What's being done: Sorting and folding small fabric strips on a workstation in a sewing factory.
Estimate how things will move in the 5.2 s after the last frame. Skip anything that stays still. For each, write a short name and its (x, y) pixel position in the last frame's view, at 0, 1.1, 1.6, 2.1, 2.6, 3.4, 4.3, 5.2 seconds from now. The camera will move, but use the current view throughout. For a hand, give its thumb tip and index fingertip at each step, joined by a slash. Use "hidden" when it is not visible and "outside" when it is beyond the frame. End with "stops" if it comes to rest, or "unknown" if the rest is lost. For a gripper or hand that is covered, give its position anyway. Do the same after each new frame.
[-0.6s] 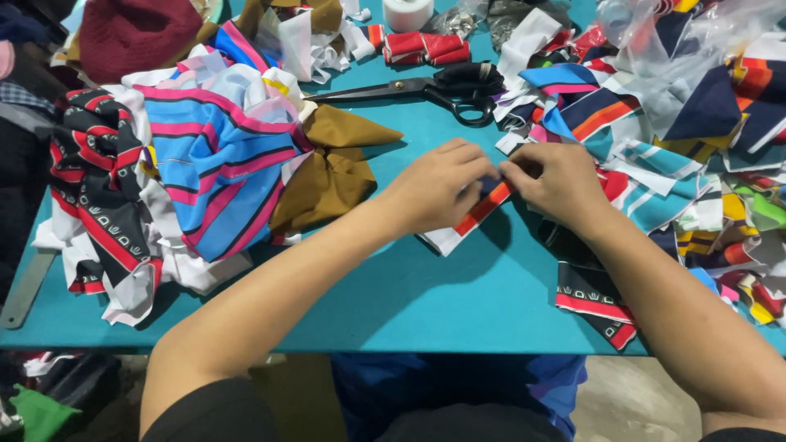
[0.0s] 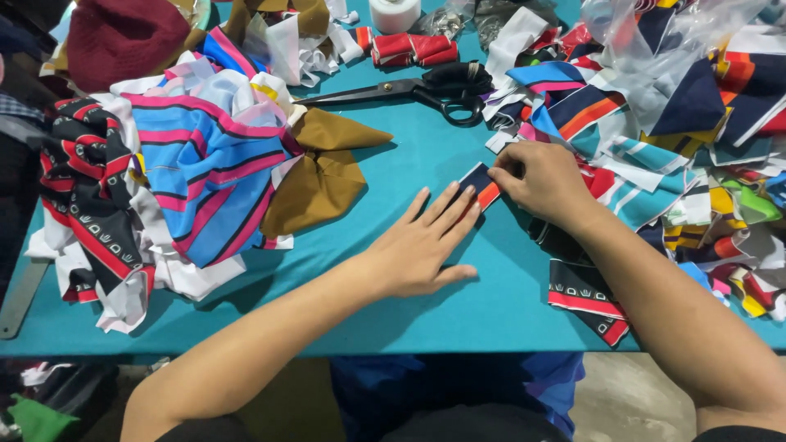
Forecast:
navy fabric strip with orange stripe and white end: (464, 205) (462, 212) (461, 208) (465, 209) (456, 214) (462, 183) (446, 204) (448, 199)
left hand: (476, 276)/(480, 208) (474, 178)/(481, 163) (470, 174)/(484, 151) (453, 216)/(464, 211) (456, 205)/(461, 192) (451, 158)/(454, 150) (437, 179)/(439, 171) (441, 179)/(446, 172)
right hand: (494, 171)/(494, 169) (517, 156)/(510, 97) (495, 173)/(495, 173) (488, 180)/(488, 178) (473, 197)/(481, 200) (467, 193)/(466, 183) (457, 179)/(452, 171) (471, 183)/(463, 176)

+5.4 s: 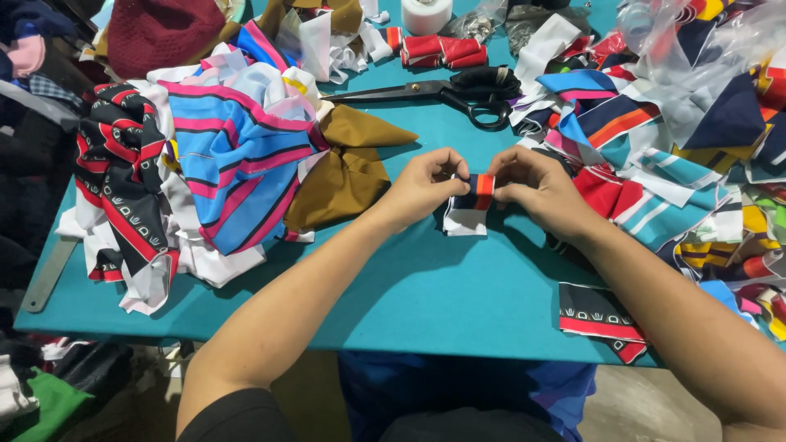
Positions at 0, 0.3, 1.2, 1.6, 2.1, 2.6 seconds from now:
right hand: (495, 188)/(486, 173) (483, 195)/(477, 178) (482, 194)/(476, 181) (483, 193)/(478, 181) (482, 194)/(475, 181) (482, 198)/(475, 189)

